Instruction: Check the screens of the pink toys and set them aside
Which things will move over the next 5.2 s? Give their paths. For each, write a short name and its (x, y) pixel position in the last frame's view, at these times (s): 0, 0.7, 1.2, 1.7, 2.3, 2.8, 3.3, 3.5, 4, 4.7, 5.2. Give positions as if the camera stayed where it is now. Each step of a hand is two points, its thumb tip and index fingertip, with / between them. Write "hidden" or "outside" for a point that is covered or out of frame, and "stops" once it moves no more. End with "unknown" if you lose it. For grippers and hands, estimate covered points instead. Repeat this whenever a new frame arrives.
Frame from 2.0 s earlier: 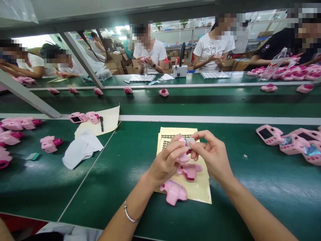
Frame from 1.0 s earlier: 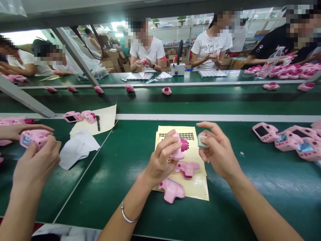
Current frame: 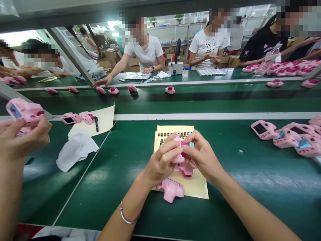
small teal block: (192, 145) (195, 138) (196, 141) (213, 143) (212, 143) (202, 147) (196, 154) (197, 153) (197, 163) (196, 162) (198, 157)
pink toy camera: (179, 150) (171, 145) (158, 142) (113, 153) (62, 166) stops
pink toy camera: (187, 168) (187, 168) (187, 168) (187, 168) (192, 167) (183, 153) (180, 163) (179, 162) (182, 175) (82, 178) (67, 175)
left hand: (180, 157)/(183, 151) (177, 159)/(171, 134) (150, 137)/(164, 135) unknown
right hand: (180, 146)/(188, 144) (195, 135)/(194, 133) (196, 137)/(197, 141) (212, 139)/(215, 142) (212, 140)/(213, 140) (204, 147)/(201, 140) (198, 155)/(198, 149) (199, 154)/(199, 149) (196, 166)/(198, 160) (196, 163)/(196, 156) (198, 158)/(198, 152)

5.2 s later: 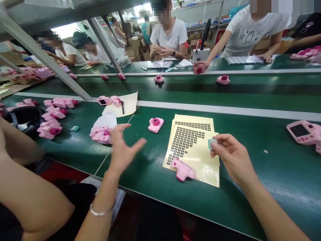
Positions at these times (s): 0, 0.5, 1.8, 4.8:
small teal block: (213, 144) (211, 145) (213, 153) hidden
pink toy camera: (183, 170) (184, 159) (193, 153) (85, 149)
left hand: (144, 141)/(128, 127) (182, 141)/(192, 148) (195, 163)/(196, 148) unknown
right hand: (213, 144)/(213, 140) (212, 145)/(212, 140) (215, 152)/(212, 147) unknown

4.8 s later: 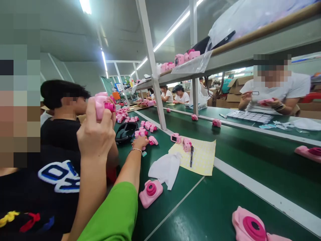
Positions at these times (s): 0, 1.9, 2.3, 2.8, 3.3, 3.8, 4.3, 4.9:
pink toy camera: hidden hidden hidden (184, 144) (199, 179) hidden hidden hidden

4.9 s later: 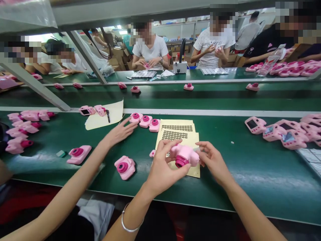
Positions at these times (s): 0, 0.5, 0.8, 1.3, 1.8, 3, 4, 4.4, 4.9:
small teal block: (198, 152) (204, 160) (204, 157) (202, 159) (196, 165) (198, 159) (209, 157) (210, 161) (210, 165)
pink toy camera: (185, 156) (185, 164) (189, 166) (188, 164) (185, 164) (182, 165) (160, 176) hidden hidden
left hand: (188, 165)/(183, 142) (195, 169)/(185, 145) (205, 181)/(182, 143) (206, 175)/(183, 147) (203, 176)/(183, 148) (198, 180)/(181, 152) (156, 155)/(188, 157) unknown
right hand: (197, 150)/(196, 145) (205, 160)/(201, 154) (205, 156)/(201, 153) (205, 158)/(200, 153) (197, 169)/(195, 162) (200, 158)/(199, 155) (210, 158)/(209, 151) (211, 165)/(210, 157) (209, 169)/(209, 159)

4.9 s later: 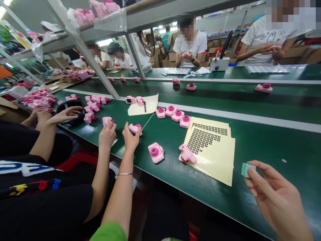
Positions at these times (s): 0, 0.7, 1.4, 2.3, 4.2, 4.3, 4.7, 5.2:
small teal block: (248, 171) (249, 172) (237, 175) (220, 179) (240, 187) (240, 186) (241, 185) (229, 183)
pink toy camera: (156, 153) (156, 153) (181, 160) (200, 178) hidden (129, 124) stops
pink toy camera: (188, 154) (188, 154) (188, 154) (188, 154) (188, 154) (188, 154) (187, 151) (192, 161)
right hand: (248, 174)/(247, 164) (250, 176)/(249, 167) (237, 177)/(235, 168) (223, 177)/(216, 170) (242, 186)/(237, 179) (241, 185)/(236, 177) (243, 185)/(238, 175) (231, 183)/(226, 175)

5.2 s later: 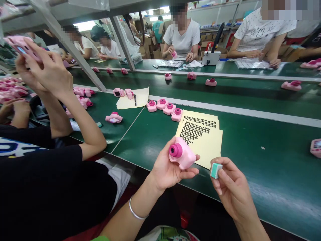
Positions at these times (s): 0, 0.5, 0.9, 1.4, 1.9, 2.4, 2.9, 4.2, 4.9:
small teal block: (216, 171) (213, 171) (208, 168) (209, 165) (202, 160) (197, 157) (204, 157) hidden (258, 137)
pink toy camera: (182, 153) (190, 157) (194, 154) (192, 156) (194, 160) (189, 156) (185, 154) (111, 126) (110, 122)
pink toy camera: (177, 114) (177, 114) (177, 114) (177, 114) (177, 114) (177, 114) (177, 114) (177, 114) (187, 108)
left hand: (175, 140)/(197, 155) (182, 142)/(194, 144) (187, 146)/(194, 144) (191, 153)/(190, 151) (196, 163)/(193, 153) (192, 158)/(189, 151) (187, 155)/(184, 148) (135, 126)/(123, 117) (170, 112)/(173, 100)
right hand: (218, 171)/(213, 164) (215, 169)/(212, 164) (209, 168)/(207, 162) (209, 164)/(208, 159) (201, 161)/(200, 158) (199, 158)/(199, 154) (204, 156)/(203, 153) unknown

